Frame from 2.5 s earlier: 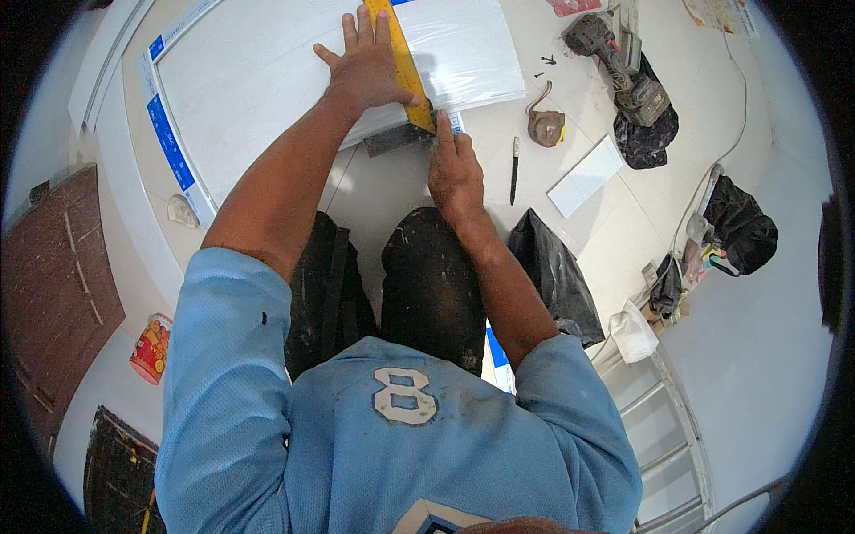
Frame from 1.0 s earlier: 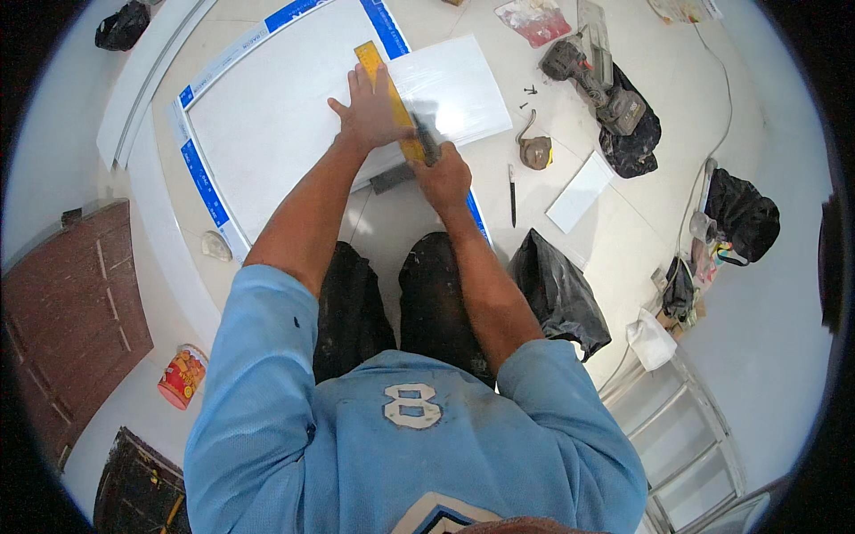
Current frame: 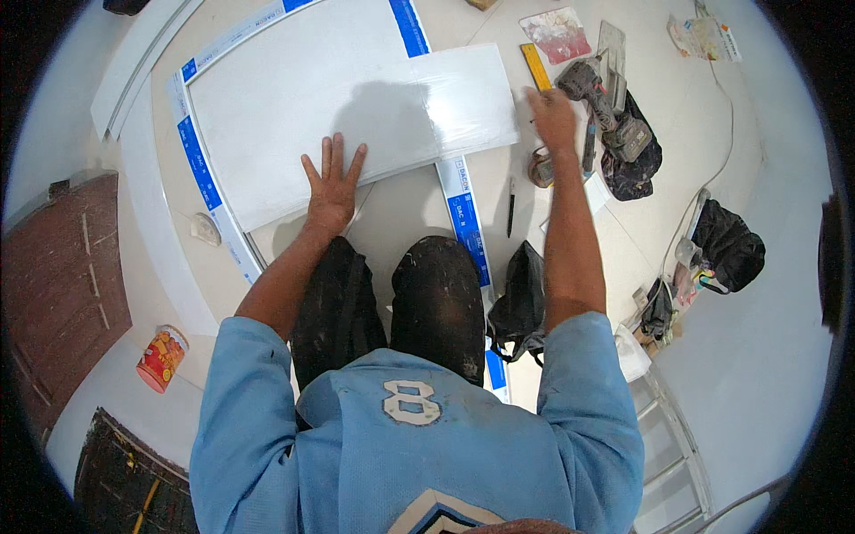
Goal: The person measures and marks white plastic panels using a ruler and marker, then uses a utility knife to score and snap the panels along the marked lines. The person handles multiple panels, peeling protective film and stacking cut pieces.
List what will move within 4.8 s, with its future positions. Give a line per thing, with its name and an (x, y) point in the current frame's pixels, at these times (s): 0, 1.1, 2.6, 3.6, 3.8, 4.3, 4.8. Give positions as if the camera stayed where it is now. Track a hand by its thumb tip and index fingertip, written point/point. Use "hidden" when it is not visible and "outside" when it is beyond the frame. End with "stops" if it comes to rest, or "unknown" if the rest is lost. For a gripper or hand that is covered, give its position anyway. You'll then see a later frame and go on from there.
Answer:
large white plastic panel: (334, 140) (604, 486) (406, 505) (332, 404) (327, 374) (409, 197) (403, 262)
small white panel offcut: hidden hidden (479, 165) (698, 184) (620, 236) (601, 251) (582, 265)
yellow try square ruler: (538, 75) hidden hidden (561, 128) stops
left hand: (340, 185)/(361, 146) (547, 468)/(620, 196) outside/(331, 520) (156, 468)/(125, 315) (255, 449)/(173, 254) (506, 150)/(503, 58) (446, 306)/(489, 239)

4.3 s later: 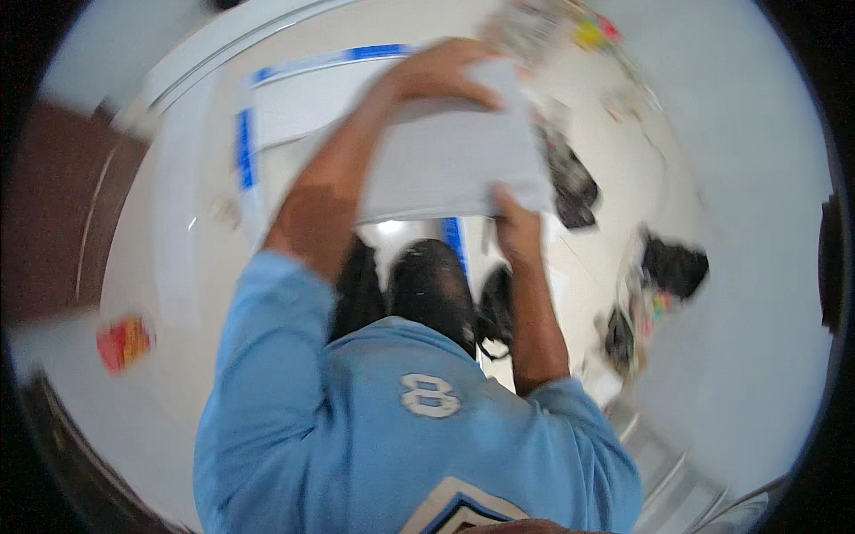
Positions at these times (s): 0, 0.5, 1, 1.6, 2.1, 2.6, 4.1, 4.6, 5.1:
large white plastic panel: (434, 160) (445, 160) (440, 157) (436, 216) (441, 219) (436, 241) stops
small white panel offcut: (558, 271) (543, 287) stops
blue and black utility knife: (541, 183) (541, 183) (541, 183) (540, 178) (545, 220) (527, 290) (525, 305) stops
left hand: (495, 113)/(492, 85) (458, 221)/(492, 135) (397, 229)/(428, 159) (415, 240)/(451, 205) (438, 237)/(470, 209) (433, 266)/(476, 238) (434, 274)/(478, 246) stops
right hand: (497, 185)/(501, 175) (485, 176)/(482, 159) (499, 215)/(495, 223) (524, 187)/(537, 188) (523, 243)/(522, 236) (492, 290)/(499, 289) (491, 300)/(505, 304) stops

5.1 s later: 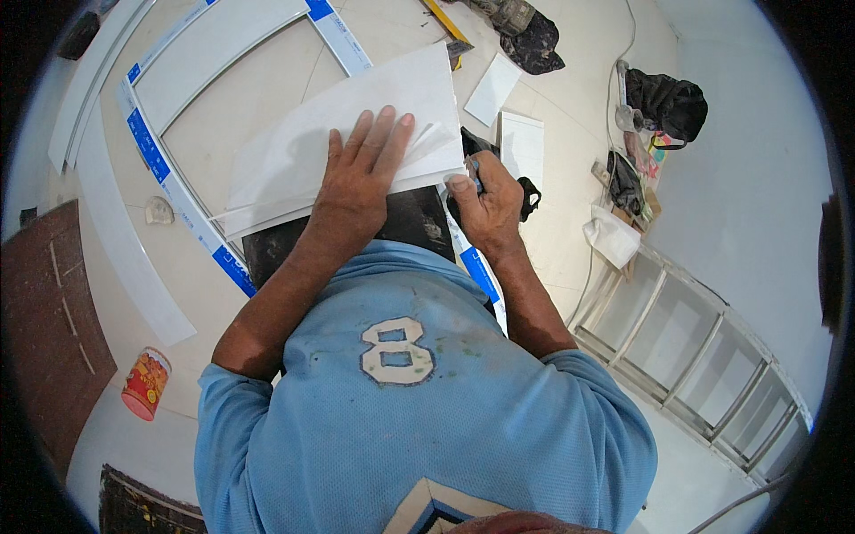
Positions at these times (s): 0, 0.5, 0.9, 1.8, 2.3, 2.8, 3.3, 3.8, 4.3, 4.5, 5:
large white plastic panel: (350, 139) (352, 138) (352, 138) (350, 136) (352, 140) (365, 151) (370, 159) (369, 169) (403, 234) (413, 256) (419, 275)
blue and black utility knife: (473, 172) (474, 172) (471, 175) (469, 185) (498, 135) (473, 143) (476, 172) (484, 147) (531, 236) (524, 164) (514, 181)
left hand: (371, 167)/(404, 118) (371, 166)/(405, 118) (369, 167)/(403, 119) (372, 166)/(401, 117) (367, 184)/(396, 140) (381, 200)/(412, 161) (375, 201)/(412, 159) (385, 225)/(420, 175) (483, 112)/(452, 132) (505, 133)/(468, 152) (512, 153)/(471, 171)
right hand: (447, 175)/(466, 182) (443, 175)/(467, 181) (442, 177)/(466, 184) (445, 183)/(464, 190) (475, 142)/(485, 141) (456, 151)/(464, 141) (453, 180)/(460, 170) (453, 167)/(451, 147) (559, 214)/(498, 202) (545, 145)/(501, 157) (534, 165)/(491, 176)

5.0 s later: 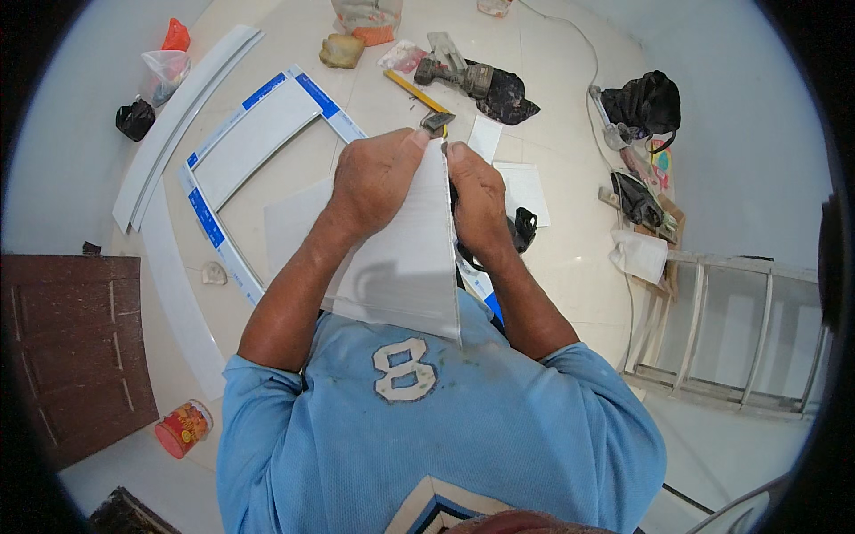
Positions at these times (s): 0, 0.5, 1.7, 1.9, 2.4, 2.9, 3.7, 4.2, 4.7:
large white plastic panel: (387, 247) (386, 253) (379, 255) (374, 254) (375, 257) (372, 251) (375, 252) (369, 238) (305, 198)
blue and black utility knife: (450, 167) (453, 184) (438, 197) hidden hidden hidden hidden (482, 256) (426, 150)
left hand: (420, 135)/(411, 164) (422, 142)/(410, 174) (406, 142)/(392, 170) (397, 141)/(387, 171) (398, 146)/(386, 176) (388, 138)/(377, 166) (387, 136)/(379, 168) (376, 129)/(374, 149) (333, 145)/(306, 122)
right hand: (454, 147)/(435, 171) (458, 163)/(438, 189) (439, 184)/(422, 201) (429, 204)/(418, 212) (427, 204)/(412, 215) (426, 237)/(413, 244) (431, 246)/(423, 269) (472, 255)/(454, 256) (398, 171)/(398, 159)

